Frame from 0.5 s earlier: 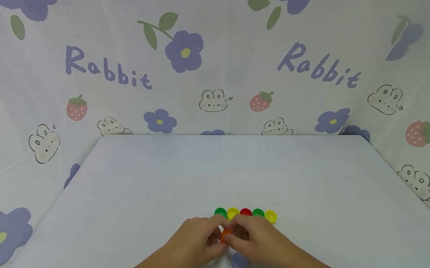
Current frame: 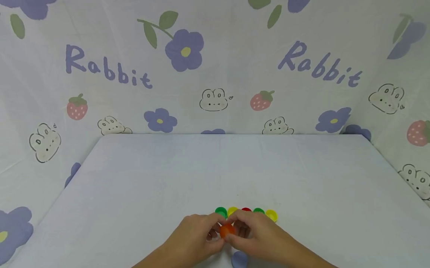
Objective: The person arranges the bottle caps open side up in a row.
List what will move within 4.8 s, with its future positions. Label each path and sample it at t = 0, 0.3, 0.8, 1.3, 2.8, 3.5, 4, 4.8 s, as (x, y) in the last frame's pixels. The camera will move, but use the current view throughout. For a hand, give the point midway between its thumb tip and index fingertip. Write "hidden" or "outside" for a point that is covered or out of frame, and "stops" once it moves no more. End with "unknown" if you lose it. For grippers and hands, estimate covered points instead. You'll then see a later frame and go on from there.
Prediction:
light blue bottle cap: (240, 260) (240, 260) (240, 260) (240, 260) (240, 260) (237, 257) (240, 250) (240, 242)
left hand: (228, 224) (226, 224) (220, 226) (218, 221) (232, 251) (234, 251) (236, 242) (239, 234)
right hand: (229, 225) (232, 225) (226, 225) (227, 220) (242, 253) (238, 250) (242, 242) (244, 233)

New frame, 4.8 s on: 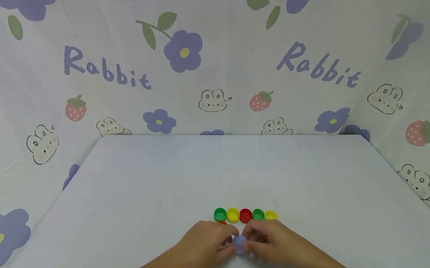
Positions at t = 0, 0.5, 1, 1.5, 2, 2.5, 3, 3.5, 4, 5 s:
light blue bottle cap: (240, 243) (240, 240) (238, 242) (237, 235) (237, 231) stops
left hand: (239, 235) (241, 233) (233, 234) (232, 228) (231, 223) (232, 223) (231, 252) (228, 265) (226, 267) (230, 259)
right hand: (244, 234) (244, 229) (241, 235) (242, 229) (243, 222) (242, 222) (237, 254) outside outside (231, 260)

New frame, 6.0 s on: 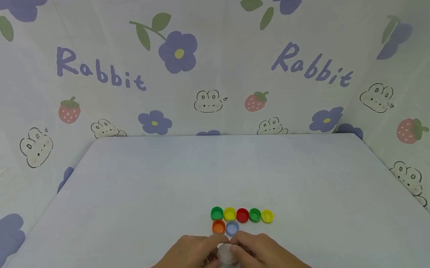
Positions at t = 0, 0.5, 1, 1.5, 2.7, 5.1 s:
white bottle cap: (226, 254) (229, 255) (233, 255) (244, 251) (250, 233) (247, 229)
left hand: (228, 241) (233, 244) (236, 245) (240, 243) (243, 227) outside
right hand: (232, 242) (232, 235) (233, 245) (244, 243) (251, 225) outside

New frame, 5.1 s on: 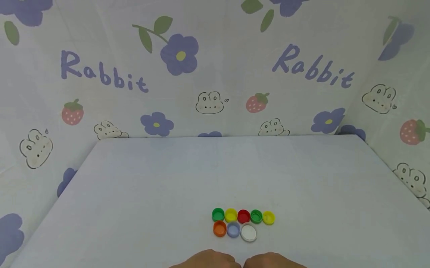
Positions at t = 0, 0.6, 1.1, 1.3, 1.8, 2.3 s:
white bottle cap: hidden (243, 265) (239, 254) (239, 248) (246, 247) (258, 246)
left hand: outside (244, 262) (246, 246) (243, 238) (246, 239) (256, 239)
right hand: outside (245, 257) (241, 239) (242, 234) (247, 239) (259, 240)

